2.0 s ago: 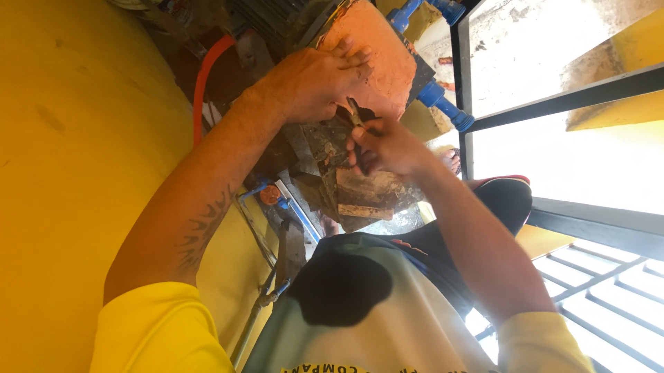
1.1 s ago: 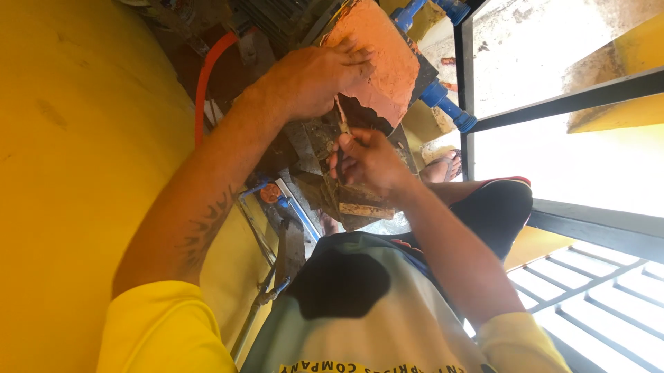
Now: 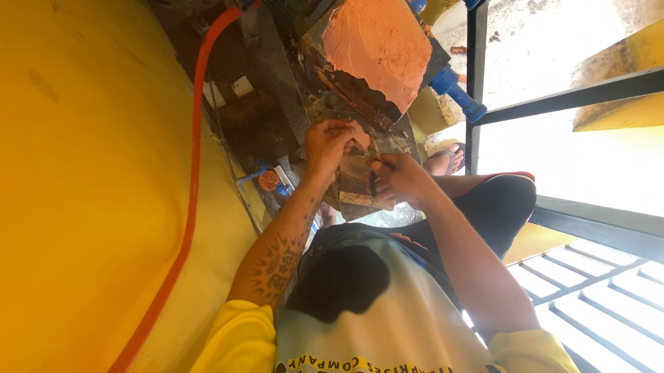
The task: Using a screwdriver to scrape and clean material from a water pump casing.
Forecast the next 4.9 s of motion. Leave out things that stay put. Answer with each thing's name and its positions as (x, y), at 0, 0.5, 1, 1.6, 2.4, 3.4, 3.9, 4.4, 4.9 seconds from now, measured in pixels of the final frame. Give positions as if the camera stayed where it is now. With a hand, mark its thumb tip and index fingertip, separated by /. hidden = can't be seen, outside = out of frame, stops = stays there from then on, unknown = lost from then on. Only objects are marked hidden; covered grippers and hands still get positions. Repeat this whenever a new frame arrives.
black-handled pliers: (376, 164) (398, 159) (409, 145) (406, 141) (408, 135) (412, 133) (416, 127) stops
left hand: (352, 129)/(349, 126) (348, 121)/(342, 106) (405, 75)/(429, 50) (413, 84)/(411, 55) (412, 75)/(413, 49) (420, 82)/(417, 57) (407, 78)/(418, 53) (405, 83)/(420, 60) (408, 85)/(412, 59)
right hand: (375, 166)/(373, 173) (392, 167)/(388, 168) (400, 151)/(395, 144) (399, 140)/(396, 133) (397, 138)/(396, 133) (399, 135)/(399, 133) (410, 127)/(413, 144) (405, 139)/(410, 138) (408, 127)/(415, 143)

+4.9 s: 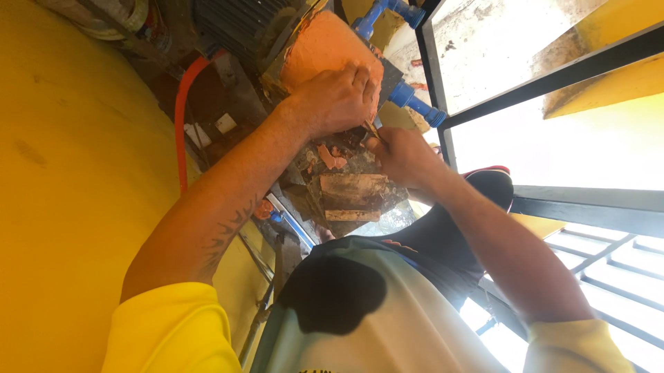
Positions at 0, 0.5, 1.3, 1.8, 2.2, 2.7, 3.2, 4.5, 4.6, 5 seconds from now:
black-handled pliers: (375, 134) (381, 139) (362, 171) (369, 168) (375, 143) (373, 140) (368, 131) (362, 133) stops
left hand: (364, 99)/(363, 76) (363, 98)/(364, 78) (364, 119)/(376, 80) (352, 121)/(348, 110) (340, 115)/(357, 69) (344, 91)/(355, 61) (347, 96)/(355, 60) (339, 98)/(349, 65) stops
right hand: (369, 138)/(380, 152) (379, 137)/(383, 158) (362, 170)/(354, 169) (374, 170)/(363, 166) (369, 151)/(369, 146) (367, 148)/(374, 153) (364, 137)/(374, 130) (358, 135)/(359, 155) stops

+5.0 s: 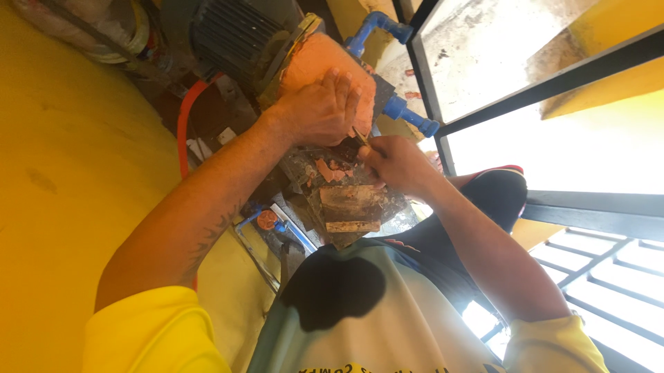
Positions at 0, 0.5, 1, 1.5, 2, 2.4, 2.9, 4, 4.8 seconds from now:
black-handled pliers: (365, 144) (362, 140) (360, 145) (367, 150) (364, 138) (368, 134) (371, 133) (375, 128) (371, 135)
left hand: (344, 114)/(349, 83) (344, 118)/(350, 85) (344, 117)/(351, 86) (344, 118)/(350, 83) (347, 118)/(348, 82) (347, 115)/(347, 85) (352, 127)/(345, 91) (358, 135)/(347, 95) (355, 134)/(346, 99)
right hand: (361, 150)/(362, 169) (360, 145)/(367, 167) (358, 145)/(358, 165) (361, 158)/(363, 174) (365, 147)/(371, 153) (368, 141)/(382, 152) (380, 137)/(395, 150) (380, 140)/(389, 140) (372, 148)/(374, 143)

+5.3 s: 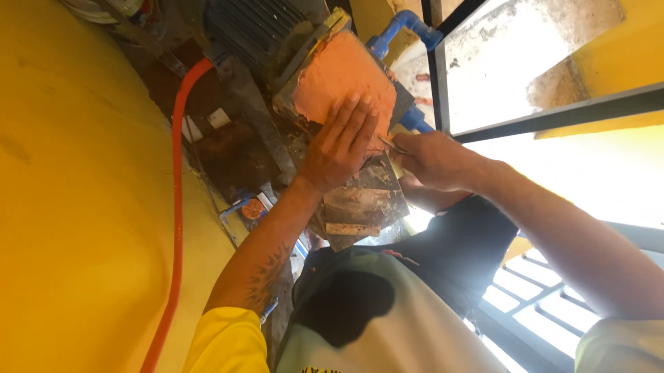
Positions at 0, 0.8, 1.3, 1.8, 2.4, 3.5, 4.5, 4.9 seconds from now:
black-handled pliers: (395, 148) (384, 138) (415, 143) (402, 130) (368, 159) (368, 185) stops
left hand: (370, 137)/(371, 109) (377, 143)/(366, 107) (372, 135)/(361, 107) (372, 131)/(363, 107) (386, 141)/(378, 109) (372, 120)/(367, 107) (370, 148)/(366, 105) (369, 157)/(368, 101)
right hand: (395, 163)/(401, 156) (413, 153)/(422, 156) (398, 125)/(420, 134) (405, 139)/(421, 142) (356, 180)/(362, 166) (375, 124)/(375, 111) (390, 170)/(382, 163) (417, 146)/(429, 122)

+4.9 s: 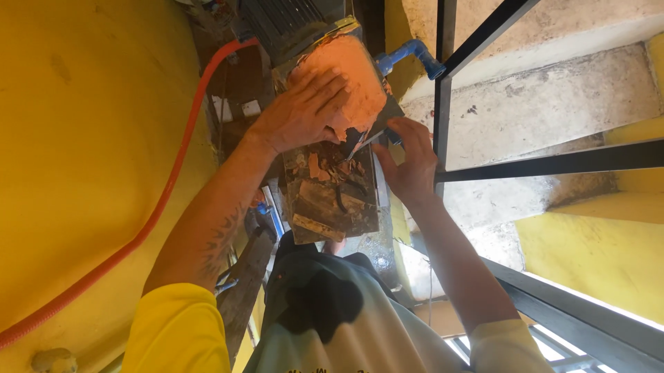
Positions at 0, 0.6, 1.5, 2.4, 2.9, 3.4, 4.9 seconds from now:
black-handled pliers: (338, 186) (338, 186) (338, 186) (342, 176) (338, 176) (353, 193) (364, 128)
left hand: (333, 143)/(345, 89) (347, 123)/(350, 85) (344, 128)/(355, 82) (340, 126)/(349, 84) (335, 127)/(356, 85) (348, 88)/(356, 72) (348, 94)/(364, 91)
right hand: (378, 146)/(391, 123) (352, 123)/(348, 101) (348, 167)/(352, 162) (338, 189)/(349, 162) (328, 192)/(344, 165) (364, 180)/(345, 170) (358, 133)/(361, 127)

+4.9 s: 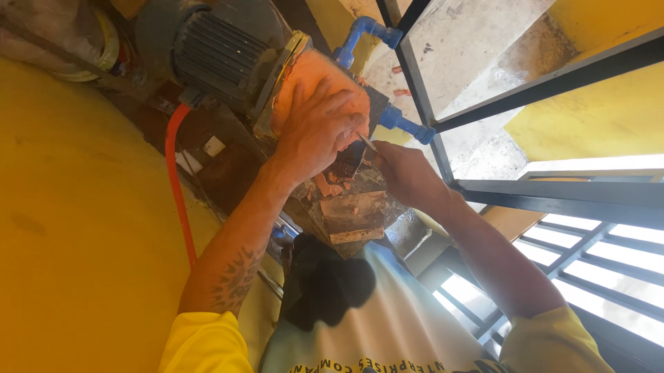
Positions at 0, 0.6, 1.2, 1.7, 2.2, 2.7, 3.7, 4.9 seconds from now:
black-handled pliers: (370, 146) (368, 142) (410, 155) (370, 157) (355, 167) (356, 162) (358, 150) hidden
left hand: (349, 132)/(363, 123) (354, 144)/(361, 124) (355, 137)/(354, 120) (354, 153)/(360, 122) (349, 156)/(366, 120) (345, 154)/(364, 113) (346, 152)/(363, 124) (364, 160)/(362, 117)
right hand: (375, 160)/(372, 152) (365, 150)/(373, 148) (374, 141)/(379, 152) (377, 163)/(399, 181) (363, 208)/(358, 193) (369, 213)/(368, 210) (362, 168)/(372, 166) (375, 173)/(349, 170)

